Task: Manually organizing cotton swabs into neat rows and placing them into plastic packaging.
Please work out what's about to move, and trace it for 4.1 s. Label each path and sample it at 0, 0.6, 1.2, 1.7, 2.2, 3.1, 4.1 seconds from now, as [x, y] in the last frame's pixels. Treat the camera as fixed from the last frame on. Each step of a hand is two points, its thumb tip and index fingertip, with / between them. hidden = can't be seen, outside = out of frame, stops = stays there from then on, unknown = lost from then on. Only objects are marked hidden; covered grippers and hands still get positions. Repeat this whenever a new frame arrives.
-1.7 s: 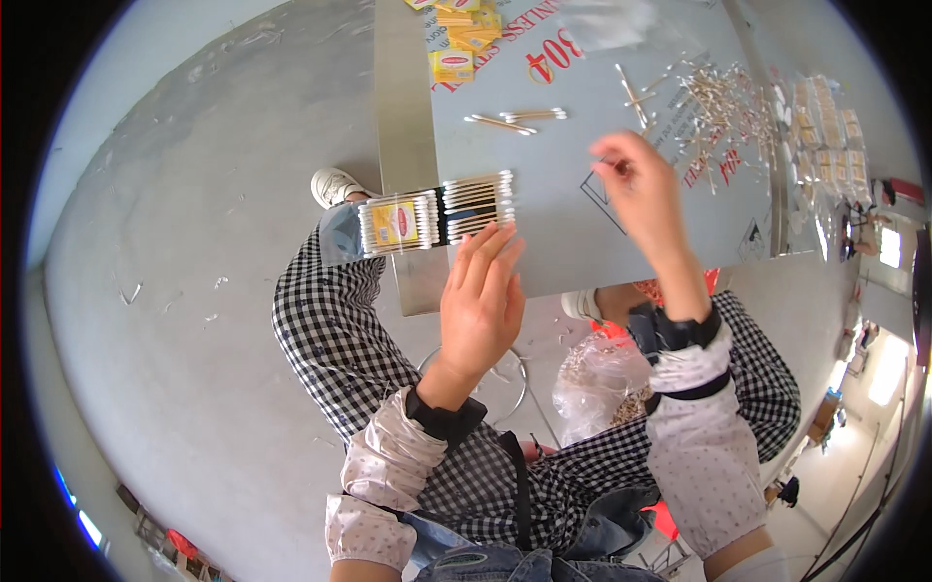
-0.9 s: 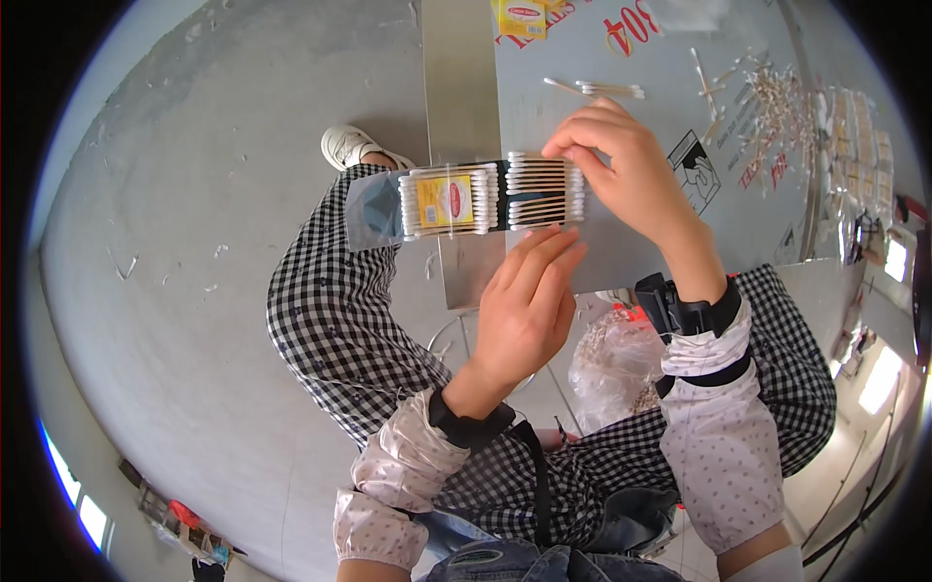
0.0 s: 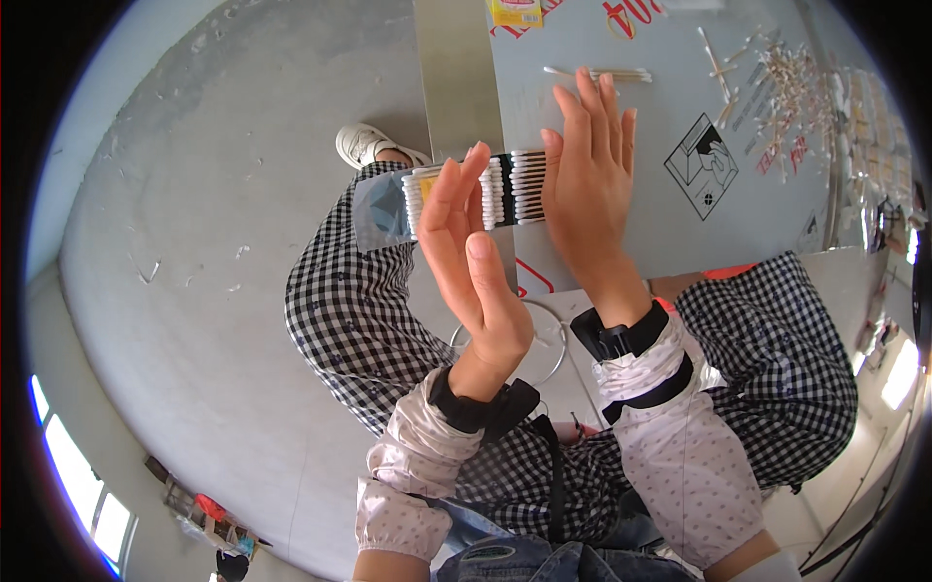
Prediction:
row of cotton swabs: [536, 186] [542, 179] [538, 183] [528, 179] [534, 181] [535, 177] [498, 190]
clear swab packet with yellow label: [414, 202] [414, 202] [414, 202] [414, 202] [414, 202] [414, 202] [470, 193]
left hand: [475, 235]/[443, 161] [556, 192]/[524, 109] [518, 183]/[506, 108] [494, 174]/[488, 109] [544, 271]/[536, 257] [388, 169]/[379, 139] [444, 131]/[444, 162]
right hand: [550, 130]/[563, 93] [563, 132]/[566, 81] [552, 138]/[546, 86] [536, 136]/[537, 86] [543, 131]/[546, 82] [553, 132]/[551, 80] [527, 141]/[514, 86]

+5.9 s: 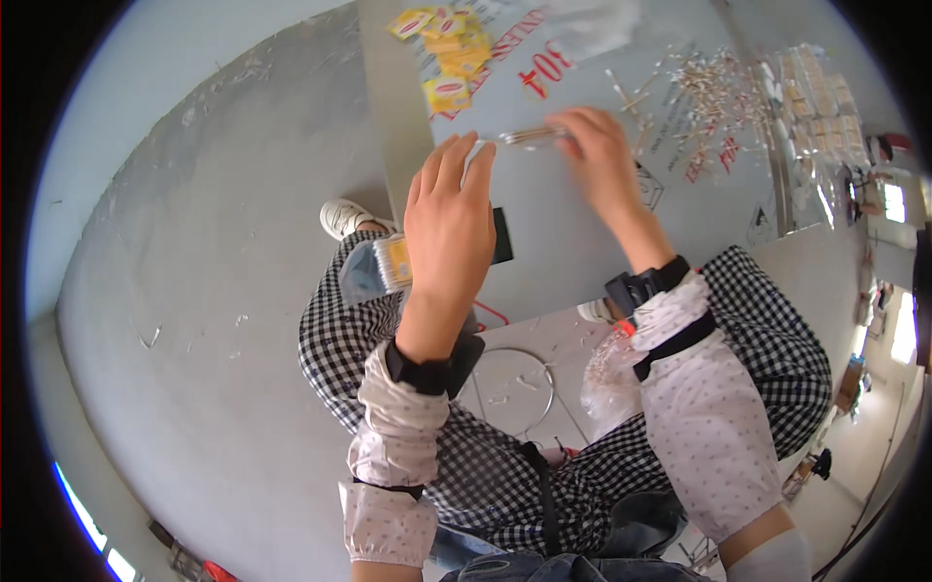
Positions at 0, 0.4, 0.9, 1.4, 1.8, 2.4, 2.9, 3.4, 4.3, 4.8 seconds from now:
bunch of wooden cotton swabs: [527, 135] [519, 163] [570, 219] [573, 208] [572, 204] [553, 226] [547, 247] stops
few wooden cotton swabs: [623, 93] [623, 93] [623, 93] [623, 93] [529, 135] [506, 151] [485, 149] [520, 165] [551, 170] [552, 165]
left hand: [466, 183]/[468, 152] [508, 176]/[515, 161] [564, 227]/[572, 210] [566, 219]/[571, 207] [566, 216]/[567, 205] [540, 233]/[549, 190] [540, 237]/[511, 150] [547, 237]/[529, 167] [552, 233]/[557, 181] [563, 252]/[591, 207]
right hand: [567, 141]/[556, 114] [628, 138]/[623, 107] [641, 103]/[630, 75] [613, 104]/[616, 99] [572, 167]/[554, 158] [772, 160]/[759, 141] [590, 193]/[591, 182] [601, 225]/[598, 199] [628, 188]/[625, 159] [633, 206]/[636, 184]

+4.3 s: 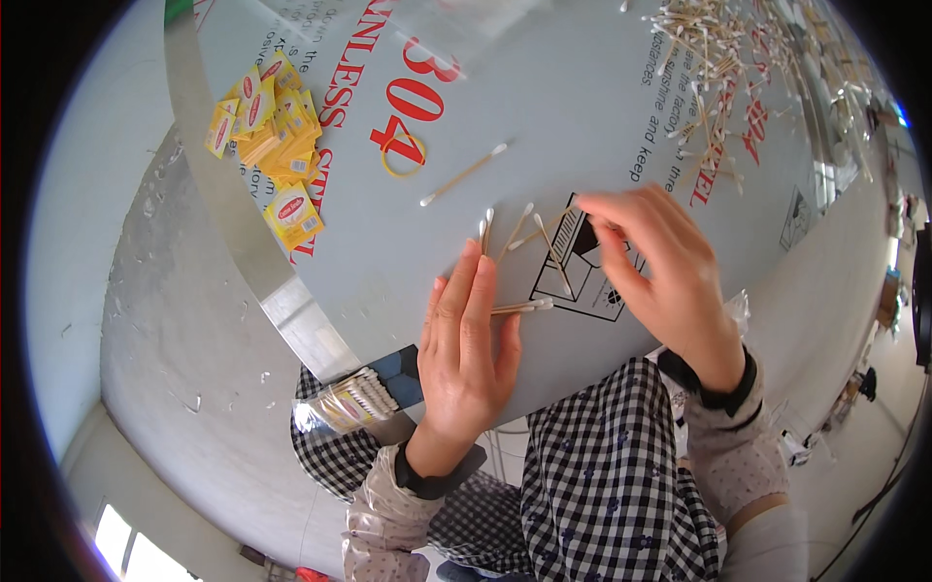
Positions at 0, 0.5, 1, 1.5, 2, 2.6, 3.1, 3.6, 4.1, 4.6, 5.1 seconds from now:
bunch of wooden cotton swabs: [518, 307] [512, 306] [500, 305] [524, 291] [521, 281] [526, 273] [532, 273] [559, 302] [563, 290] [572, 278] [572, 294]
few wooden cotton swabs: [485, 233] [491, 212] [479, 223] [491, 224] hidden hidden hidden hidden hidden hidden hidden
single cotton swab: [465, 175] [465, 175] [465, 175] [465, 175] [437, 215] hidden hidden hidden hidden hidden hidden
left hand: [503, 311]/[490, 257] [525, 322]/[551, 266] [496, 313]/[484, 256] [495, 307]/[496, 266] [504, 311]/[497, 268] [494, 308]/[491, 246] [495, 309]/[498, 249] [528, 317]/[540, 287] [526, 326]/[540, 297] [567, 339]/[546, 274] [556, 344]/[546, 295]
right hand: [600, 238]/[587, 204] [613, 251]/[612, 228] [731, 358]/[736, 348] [619, 212]/[615, 206] [488, 203]/[480, 189] [740, 189]/[743, 108] [728, 152]/[702, 99] [589, 236]/[587, 222] [593, 142]/[572, 130] [628, 215]/[629, 217] [569, 248]/[558, 235]

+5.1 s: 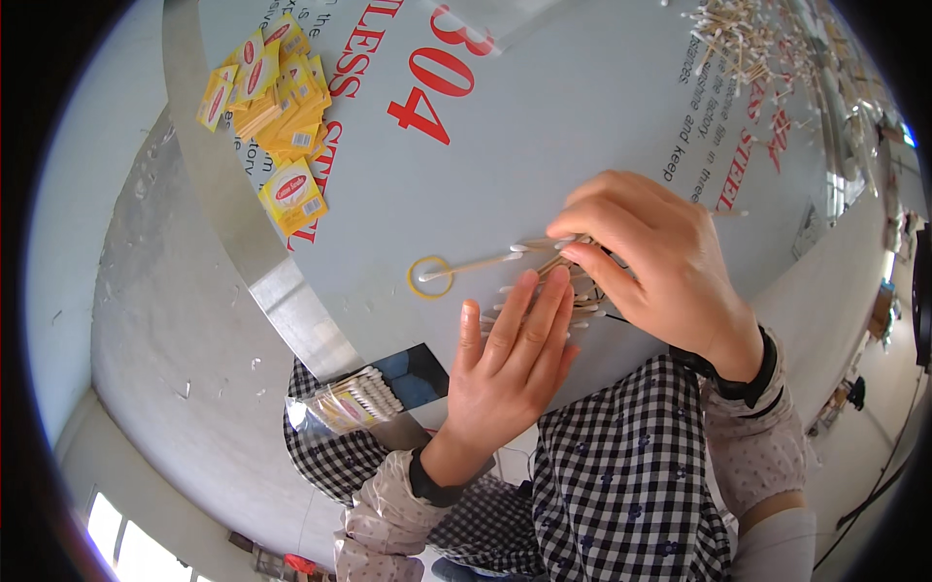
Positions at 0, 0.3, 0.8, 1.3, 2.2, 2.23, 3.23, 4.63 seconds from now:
bunch of wooden cotton swabs: [577, 288] [576, 296] [545, 311] [579, 278] [561, 271] [562, 271] [560, 268] [561, 282]
left hand: [560, 341]/[552, 290] [558, 340]/[554, 295] [560, 338]/[560, 298] [554, 340]/[551, 292] [547, 332]/[533, 282] [549, 331]/[535, 281] [510, 301]/[516, 274] [623, 400]/[634, 382]
right hand: [584, 240]/[576, 225] [574, 233]/[565, 229] [560, 256]/[563, 253] [692, 208]/[687, 187] [735, 210]/[737, 198] [729, 196]/[731, 185] [691, 192]/[691, 191] [666, 389]/[655, 361]

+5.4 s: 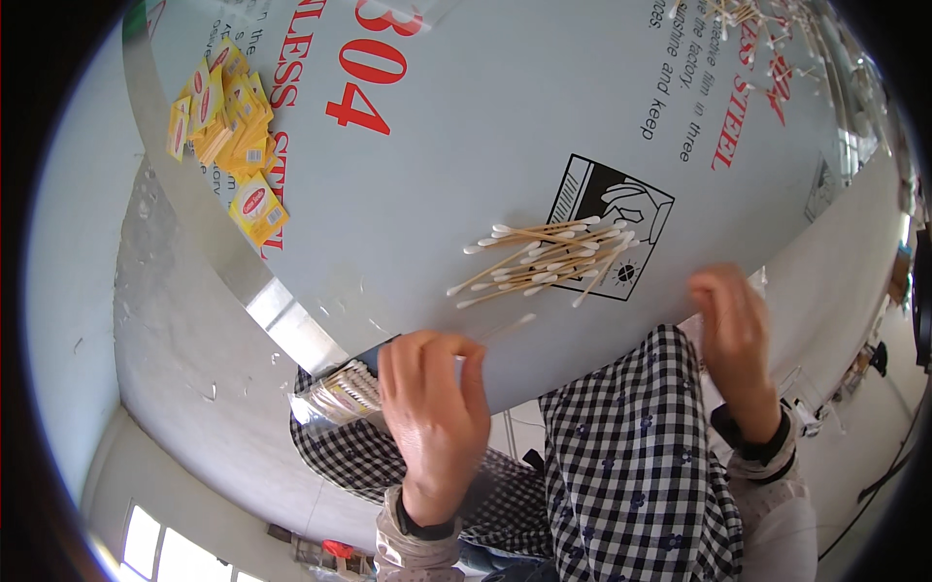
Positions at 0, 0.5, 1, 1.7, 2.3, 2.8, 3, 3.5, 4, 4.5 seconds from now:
bunch of wooden cotton swabs: [548, 258] [557, 249] [576, 217] [581, 236] [532, 217] [535, 216] [536, 217] [538, 225] [543, 227] [550, 231]
left hand: [477, 351]/[464, 349] [524, 267]/[517, 230] [638, 258]/[536, 164] [643, 284]/[538, 199] [446, 300]/[345, 231] [438, 305]/[371, 200] [464, 312]/[384, 197] [430, 330]/[386, 194] unknown
right hand: [706, 293]/[701, 284] [654, 269]/[636, 236] [694, 209]/[690, 202] [693, 189]/[682, 172] [633, 171]/[606, 143] [636, 150]/[632, 145] [588, 150]/[570, 144] [572, 188]/[532, 177] [699, 207]/[650, 113] [678, 202]/[609, 101]

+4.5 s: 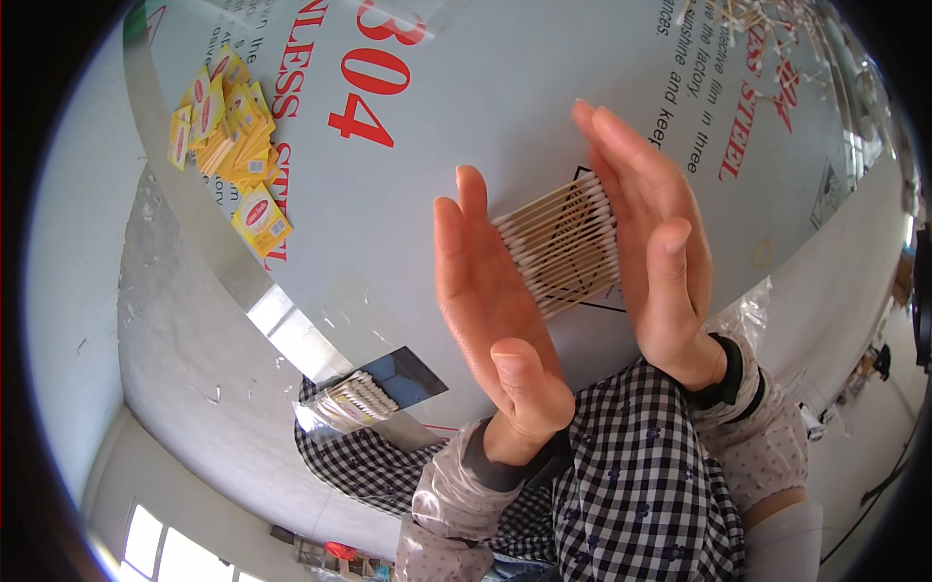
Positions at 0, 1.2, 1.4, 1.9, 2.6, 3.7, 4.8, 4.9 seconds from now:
bunch of wooden cotton swabs: [558, 244] [532, 258] [532, 258] [533, 248] [532, 251] [533, 251] hidden hidden
left hand: [476, 360]/[429, 188] [480, 424]/[409, 321] [516, 430]/[439, 318] [602, 354]/[530, 277] [593, 359]/[516, 297] unknown
right hand: [689, 216]/[617, 111] [681, 281]/[678, 270] [664, 295]/[658, 286] [639, 286]/[632, 278] [629, 294]/[622, 287] [622, 275]/[613, 265] unknown

